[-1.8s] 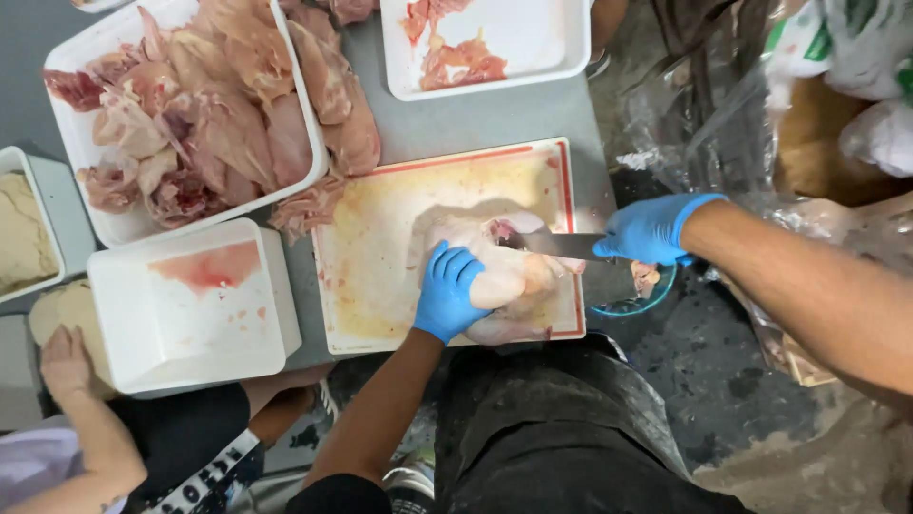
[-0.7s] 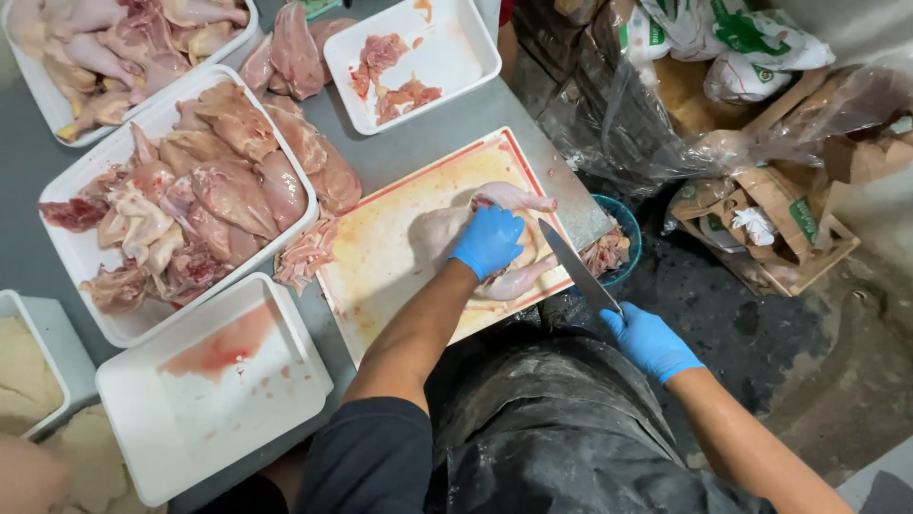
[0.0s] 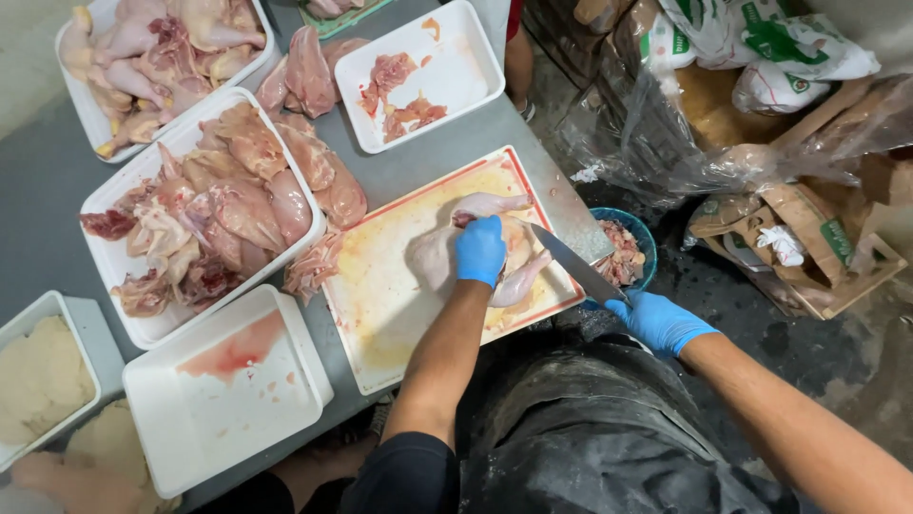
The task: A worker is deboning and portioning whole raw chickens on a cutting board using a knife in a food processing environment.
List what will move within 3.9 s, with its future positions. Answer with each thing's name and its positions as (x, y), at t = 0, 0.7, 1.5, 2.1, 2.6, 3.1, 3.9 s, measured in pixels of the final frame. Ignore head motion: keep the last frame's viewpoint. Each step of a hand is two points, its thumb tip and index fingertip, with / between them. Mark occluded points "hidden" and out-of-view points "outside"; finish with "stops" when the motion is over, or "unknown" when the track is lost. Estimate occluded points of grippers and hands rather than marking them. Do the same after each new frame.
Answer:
large kitchen knife: (585, 273) (589, 277) (548, 303) (601, 227) (563, 278) (540, 320) (563, 280)
left hand: (493, 236)/(493, 235) (498, 237)/(500, 231) (478, 251)/(472, 252) (467, 281)/(462, 273) (475, 263)/(474, 263) (416, 258)/(408, 263) (466, 313)/(453, 302)
right hand: (605, 299)/(618, 312) (608, 311)/(622, 326) (551, 337)/(568, 348) (599, 274)/(618, 287) (589, 312)/(595, 318) (566, 326)/(594, 343) (590, 308)/(604, 305)

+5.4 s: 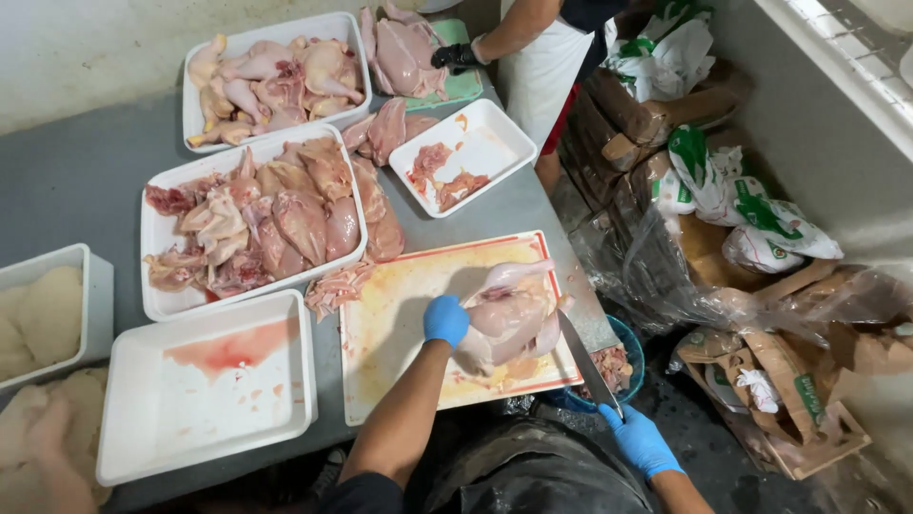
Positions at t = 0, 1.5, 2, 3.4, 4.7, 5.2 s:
large kitchen knife: (592, 373) (588, 394) (562, 374) (615, 348) (592, 348) (599, 367)
whole raw chicken: (506, 317) (529, 348) (519, 341) (518, 288) (509, 290) (509, 314)
piece of chicken skin: hidden hidden hidden (474, 307) (444, 334) (452, 361)
left hand: (460, 308)/(461, 308) (500, 346)/(494, 348) (510, 352)/(508, 344) (484, 329)/(483, 322) (513, 289)/(510, 295) (480, 343)/(477, 351)
right hand: (600, 402)/(607, 411) (615, 441)/(625, 431) (576, 405)/(587, 396) (639, 403)/(660, 394) (608, 399)/(631, 388) (617, 421)/(636, 414)

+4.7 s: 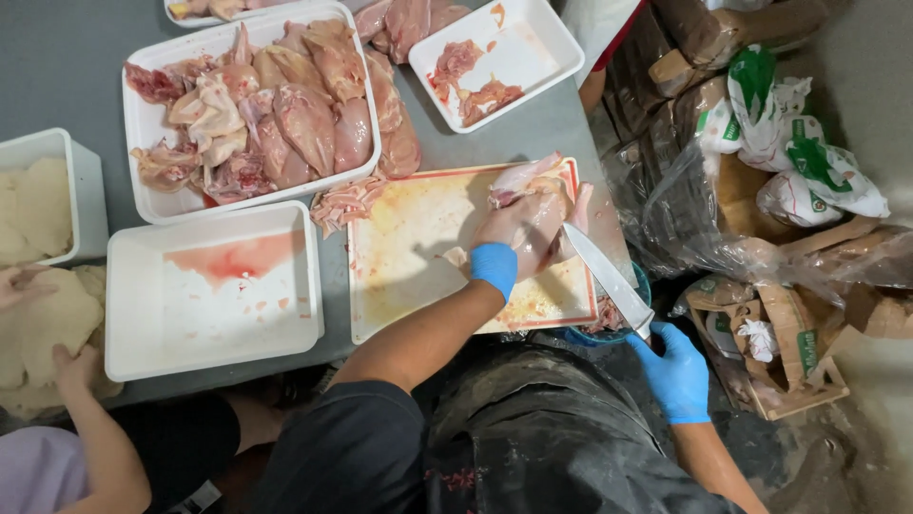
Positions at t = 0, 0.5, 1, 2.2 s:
large kitchen knife: (613, 286) (616, 305) (550, 339) (531, 345)
whole raw chicken: (531, 217) (524, 242) (534, 243) (533, 245)
piece of chicken skin: (456, 258) (460, 285) (462, 283) (376, 296)
left hand: (536, 217)/(530, 222) (489, 269)/(485, 276) (450, 299)/(447, 310) (388, 312)/(389, 306)
right hand: (624, 337)/(647, 328) (627, 359)/(647, 354) (576, 378)/(588, 374) (547, 390)/(562, 394)

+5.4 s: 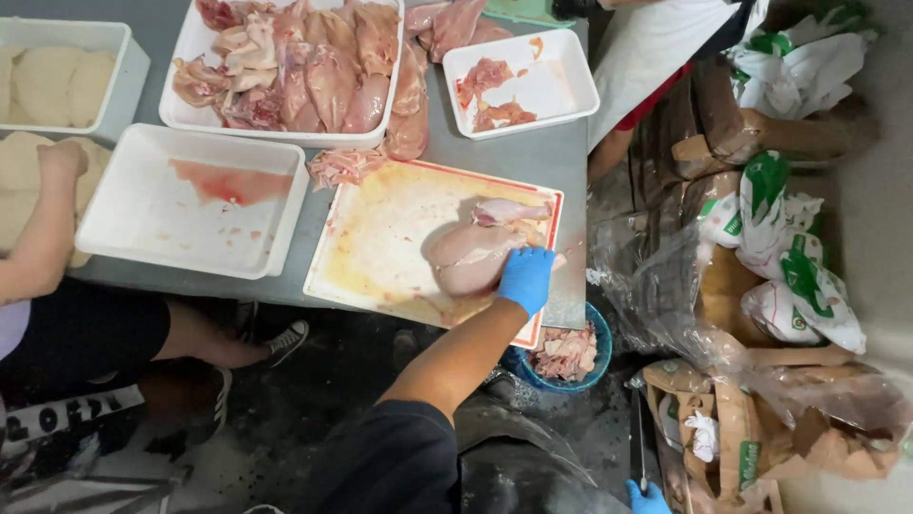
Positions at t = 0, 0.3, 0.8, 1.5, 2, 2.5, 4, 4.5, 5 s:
large kitchen knife: (642, 443) (591, 339) (528, 276) (476, 236) (496, 260) (491, 282) (478, 261) (464, 249) (446, 237)
whole raw chicken: (488, 250) (480, 256) (445, 247) (451, 246) (435, 243) (445, 247) (422, 236) (431, 243) (435, 248)
left hand: (533, 281)/(549, 259) (495, 313)/(505, 313) (448, 321)/(451, 313) (468, 262)/(469, 262) (459, 258)/(454, 261) (458, 265)/(454, 266) (442, 250)/(436, 252) (442, 255)/(449, 257) (441, 262)/(443, 263)
right hand: (624, 476)/(637, 484) (583, 384)/(590, 393) (527, 314)/(544, 326) (490, 271)/(507, 278) (507, 306)/(527, 311) (521, 344)/(540, 348) (485, 296)/(508, 307) (473, 276)/(497, 291) (473, 258)/(493, 270)

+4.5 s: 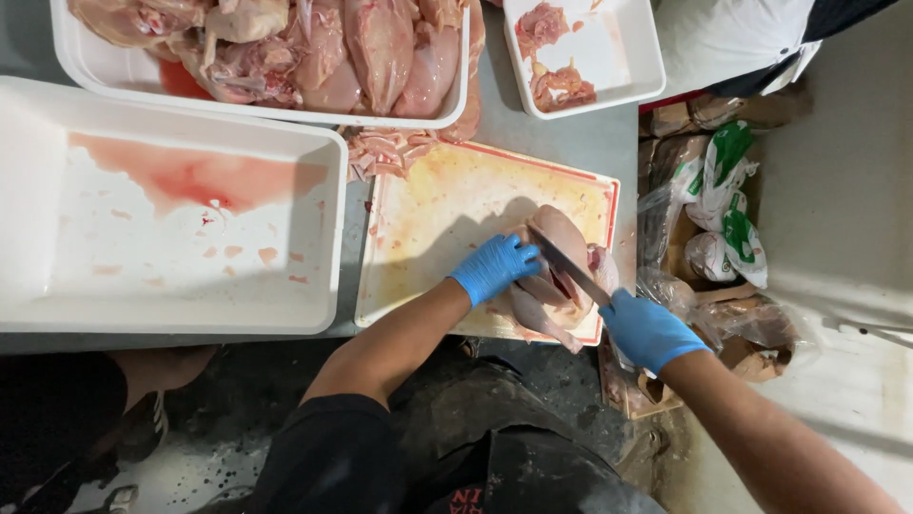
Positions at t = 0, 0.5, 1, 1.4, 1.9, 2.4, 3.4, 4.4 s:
large kitchen knife: (573, 270) (587, 273) (609, 294) (617, 288) (605, 285) (627, 324) (625, 359) (581, 313)
left hand: (519, 262)/(535, 267) (515, 267)/(525, 272) (501, 270)/(520, 271) (504, 266)/(517, 271) (497, 266)/(514, 272) (523, 289)/(540, 284) (530, 330)/(538, 309) (512, 303)/(507, 304)
right hand: (602, 308)/(618, 318) (646, 310)/(666, 322) (712, 332)/(671, 336) (656, 312)/(670, 328) (639, 306)/(656, 322) (670, 362)/(688, 376) (677, 422)/(683, 409) (615, 355)/(625, 354)

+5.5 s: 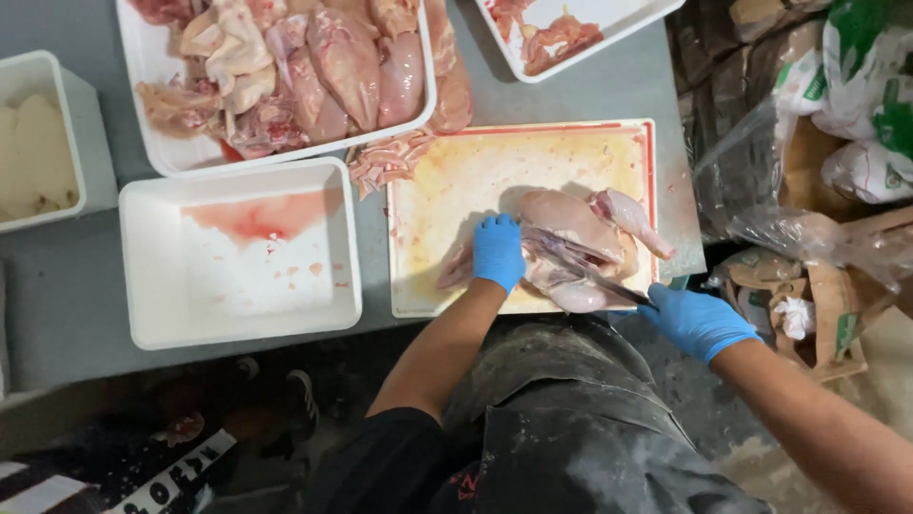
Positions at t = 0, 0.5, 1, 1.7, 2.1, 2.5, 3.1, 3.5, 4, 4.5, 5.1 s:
large kitchen knife: (599, 280) (593, 297) (546, 309) (622, 323) (679, 302) (664, 265) (603, 222) (581, 183) (586, 173) (586, 172) (624, 198)
whole raw chicken: (575, 246) (582, 251) (580, 247) (580, 247) (592, 245) (520, 218) (541, 241) (548, 239) (550, 226) (545, 229) (556, 184)
chicken breast fillet: (471, 260) (453, 253) (470, 252) (362, 36) (387, 51) stops
left hand: (513, 255)/(513, 235) (498, 274)/(511, 250) (472, 271)/(465, 245) (430, 83)/(393, 36) (612, 250)/(609, 225) (545, 245)/(507, 220) (527, 211)/(505, 208) (517, 194)/(507, 198) (517, 167)/(504, 175) (486, 176)/(476, 187) (594, 210)/(541, 192)
right hand: (642, 306)/(657, 306) (630, 340)/(643, 331) (562, 355)/(571, 353) (629, 379)/(637, 369) (684, 355)/(687, 355) (680, 320)/(676, 323) (627, 269)/(634, 273) (603, 214)/(620, 239) (604, 197)/(621, 236) (601, 190)/(619, 226) (634, 256)/(646, 253)

